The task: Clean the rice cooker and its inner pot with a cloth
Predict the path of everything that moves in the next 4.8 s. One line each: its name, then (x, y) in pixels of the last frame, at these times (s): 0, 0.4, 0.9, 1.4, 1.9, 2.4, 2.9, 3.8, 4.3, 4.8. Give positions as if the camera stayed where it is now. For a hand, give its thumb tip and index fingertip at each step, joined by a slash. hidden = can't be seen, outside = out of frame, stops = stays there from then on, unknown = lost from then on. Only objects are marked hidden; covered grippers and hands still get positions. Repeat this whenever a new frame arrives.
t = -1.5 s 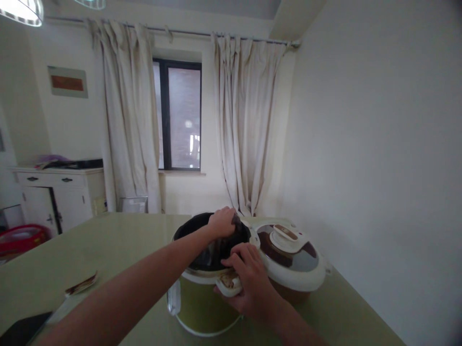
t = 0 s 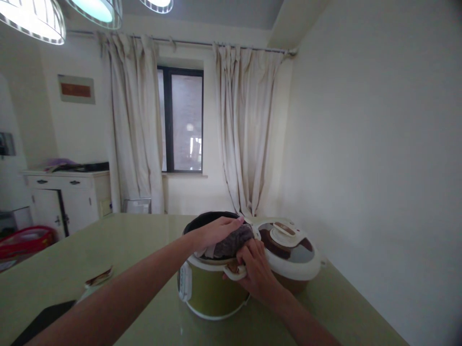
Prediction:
gray patterned cloth: (231, 243) (229, 248) (201, 216) (228, 247) (204, 238) (219, 252) (196, 245) (219, 244) (210, 246) (224, 249)
left hand: (243, 218)/(243, 233) (238, 250)/(241, 235) (217, 236)/(225, 236) (241, 234)/(245, 228) (207, 228)/(216, 227) (237, 244)/(241, 244) (203, 233)/(207, 232) (228, 232)/(232, 235) (225, 248)/(229, 247) (234, 243)/(240, 243)
right hand: (228, 267)/(240, 263) (227, 272)/(238, 268) (227, 273)/(236, 272) (239, 278)/(237, 277) (241, 279)/(233, 262) (231, 280)/(227, 260) (230, 285)/(228, 260) (229, 286)/(228, 261) (231, 280)/(229, 259) (235, 282)/(230, 259)

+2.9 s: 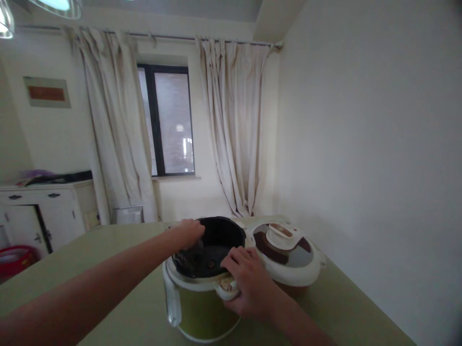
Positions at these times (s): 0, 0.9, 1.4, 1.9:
gray patterned cloth: (188, 257) (213, 253) (202, 257) (220, 258)
left hand: (195, 243)/(199, 241) (223, 238)/(227, 241) (219, 258)/(223, 255) (230, 249)/(236, 249)

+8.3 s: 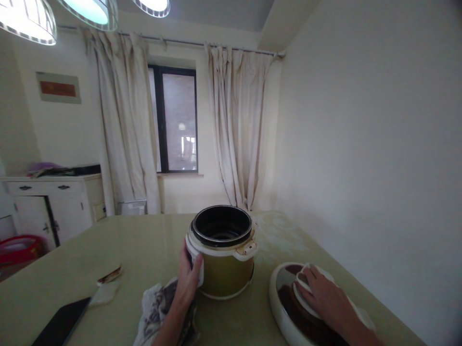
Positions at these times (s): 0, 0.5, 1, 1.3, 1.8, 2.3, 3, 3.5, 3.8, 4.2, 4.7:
gray patterned cloth: (159, 309) (159, 309) (159, 309) (159, 309) (159, 309) (159, 309) (159, 309) (159, 309) (159, 309) (159, 309) (197, 299)
green and white rice cooker body: (222, 263) (222, 262) (224, 268) (223, 268) (223, 268) (222, 269) (221, 270) (222, 267) (230, 269) (231, 272) (229, 273)
white and brown cooker lid: (312, 303) (279, 230) (221, 224) (221, 223) (222, 224) (220, 223) (220, 224) (221, 224) (226, 227) (230, 230) (232, 226)
left hand: (197, 250)/(186, 238) (206, 261)/(186, 240) (204, 261)/(186, 242) (204, 262)/(185, 242) (205, 261)/(186, 241) (203, 261)/(186, 242) (203, 262)/(185, 242) (206, 262)/(186, 243) (226, 270)/(192, 256) (238, 276)/(199, 272) unknown
right hand: (299, 281)/(300, 278) (270, 210)/(275, 208) (211, 204)/(223, 197) (209, 212)/(214, 199) (215, 209)/(215, 207) (212, 207)/(217, 206) (213, 208)/(216, 206) (214, 209)/(213, 204) (221, 212)/(215, 206) (226, 215)/(217, 210) (255, 263)/(247, 247)

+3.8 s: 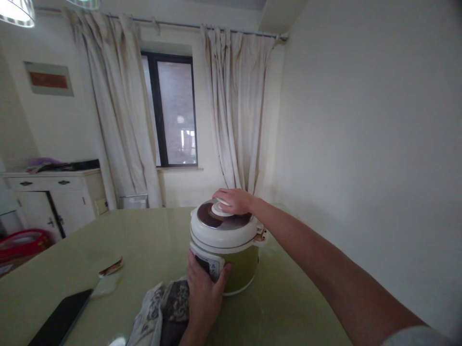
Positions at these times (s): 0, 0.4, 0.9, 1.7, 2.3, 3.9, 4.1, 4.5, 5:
gray patterned cloth: (166, 309) (166, 309) (200, 295) (233, 281) (260, 265) (249, 293) (235, 288) (222, 249) (216, 285)
green and white rice cooker body: (228, 261) (229, 264) (226, 267) (257, 258) (284, 242) (288, 241) stops
white and brown cooker lid: (224, 220) (228, 223) (229, 220) (259, 215) (285, 206) (291, 209) stops
left hand: (225, 263)/(190, 249) (236, 269)/(197, 265) unknown
right hand: (220, 206)/(213, 200) (224, 209)/(215, 203) (253, 257)/(245, 241) (292, 247)/(288, 237) (320, 239)/(314, 233) (242, 244)/(239, 238) (241, 227)/(238, 221) (241, 212)/(238, 205) (237, 283)/(231, 263)

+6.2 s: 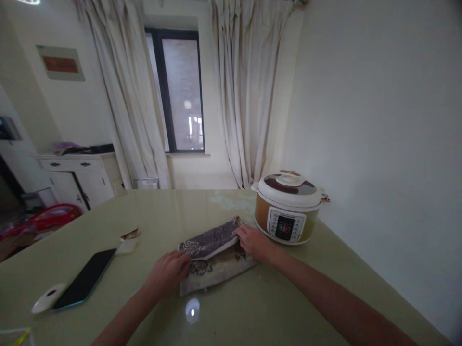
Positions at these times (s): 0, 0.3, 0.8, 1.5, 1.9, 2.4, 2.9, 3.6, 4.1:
gray patterned cloth: (215, 255) (215, 256) (217, 253) (213, 252) (204, 227) (217, 227) (212, 214) (220, 255) (217, 262)
left hand: (184, 265)/(188, 267) (191, 264)/(187, 266) (185, 291)/(198, 287) (193, 207)/(193, 211) (179, 167)/(177, 167) (183, 174)/(177, 176) (159, 162)/(158, 163) (186, 257)/(188, 256) (191, 246)/(190, 249)
right hand: (241, 239)/(236, 236) (241, 240)/(234, 238) (252, 260)/(251, 260) (246, 222)/(244, 222) (242, 193)/(248, 186) (259, 192)/(265, 186) (266, 163)/(262, 157) (254, 241)/(251, 241) (242, 268)/(239, 260)

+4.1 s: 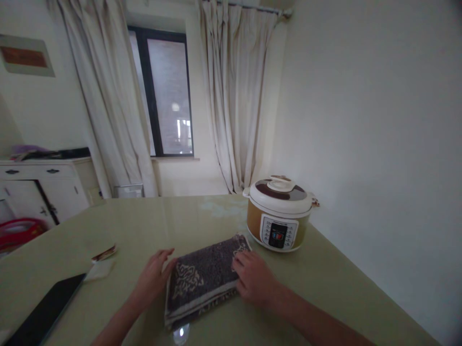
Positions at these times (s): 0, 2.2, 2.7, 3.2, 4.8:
gray patterned cloth: (208, 279) hidden (284, 203) (260, 207) hidden
green and white rice cooker body: (278, 228) (278, 228) (272, 233) hidden (212, 256)
white and brown cooker lid: (280, 193) (280, 193) (280, 193) (280, 193) (210, 207)
left hand: (178, 263)/(177, 265) (308, 300)/(311, 258) (242, 192)/(246, 198) unknown

